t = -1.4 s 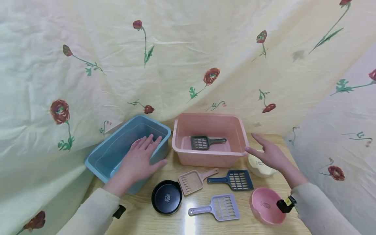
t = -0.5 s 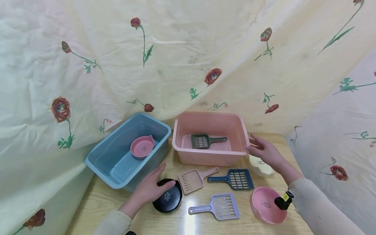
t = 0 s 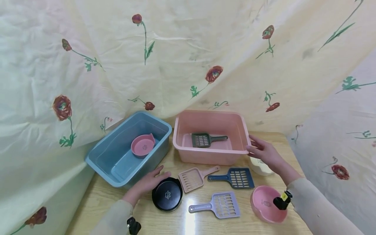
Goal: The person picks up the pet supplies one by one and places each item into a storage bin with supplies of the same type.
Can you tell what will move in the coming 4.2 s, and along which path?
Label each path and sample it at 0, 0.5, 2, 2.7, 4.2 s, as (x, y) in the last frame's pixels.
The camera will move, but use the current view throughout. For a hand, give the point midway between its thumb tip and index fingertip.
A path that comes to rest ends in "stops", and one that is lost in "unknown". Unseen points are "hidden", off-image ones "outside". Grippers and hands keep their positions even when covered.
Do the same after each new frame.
black pet bowl with paw print: (167, 195) (167, 195) (172, 201) (172, 201) (183, 198)
left hand: (173, 169) (174, 172) (170, 191) (170, 192) (180, 186)

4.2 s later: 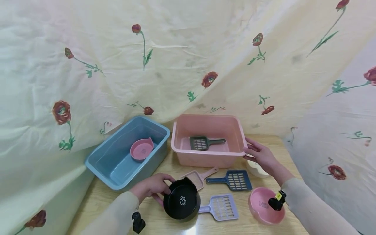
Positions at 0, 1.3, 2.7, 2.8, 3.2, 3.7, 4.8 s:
black pet bowl with paw print: (182, 199) (149, 158) (117, 155) (117, 155) (118, 155) (119, 155) (124, 165)
left hand: (178, 188) (146, 147) (109, 146) (109, 147) (110, 146) (111, 147) (125, 154)
right hand: (250, 143) (245, 149) (242, 154) stops

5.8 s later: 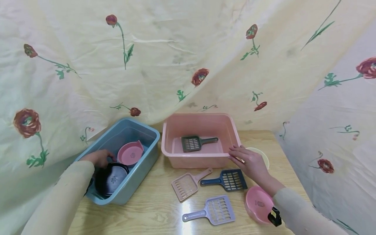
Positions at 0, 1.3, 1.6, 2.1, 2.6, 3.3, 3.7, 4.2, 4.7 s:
black pet bowl with paw print: (112, 179) (111, 191) stops
left hand: (117, 164) (124, 149) (127, 152) (132, 162) (136, 173) (130, 178) (130, 180) (126, 186) (126, 191)

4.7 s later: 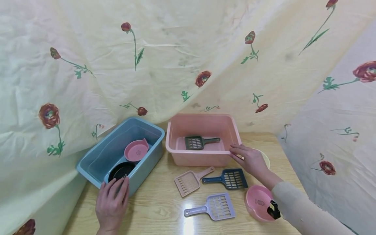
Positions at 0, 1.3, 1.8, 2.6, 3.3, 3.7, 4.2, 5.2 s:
cream pet bowl: (264, 159) (264, 159) (264, 159) (264, 159) (264, 159) (264, 159) (264, 159) (253, 157)
right hand: (237, 153) (234, 151) (236, 152) (236, 153) (267, 156) (275, 155) (273, 153) (270, 158)

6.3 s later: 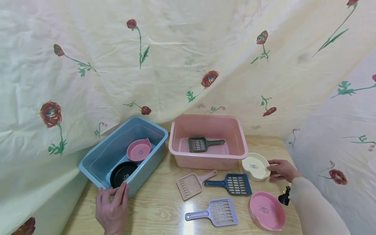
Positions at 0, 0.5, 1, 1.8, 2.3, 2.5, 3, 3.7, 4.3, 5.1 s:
cream pet bowl: (256, 166) (257, 168) (257, 168) (261, 170) (284, 151) (274, 137) (199, 129) (136, 143) (130, 157) (123, 172)
right hand: (274, 166) (274, 163) (266, 160) (274, 161) (295, 140) (283, 125) (207, 116) (147, 130) (139, 144) (144, 134)

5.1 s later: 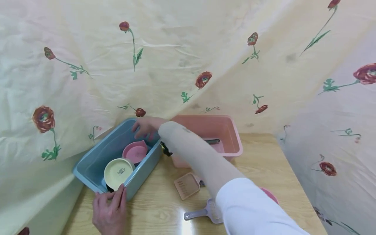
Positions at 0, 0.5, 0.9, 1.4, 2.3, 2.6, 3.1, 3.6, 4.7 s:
large pink pet bowl: (270, 195) (270, 195) (270, 195) (270, 195) (268, 210) (266, 209) (262, 208) (261, 209) (259, 204)
right hand: (140, 135) (198, 132) (251, 152) (267, 177) (268, 192) stops

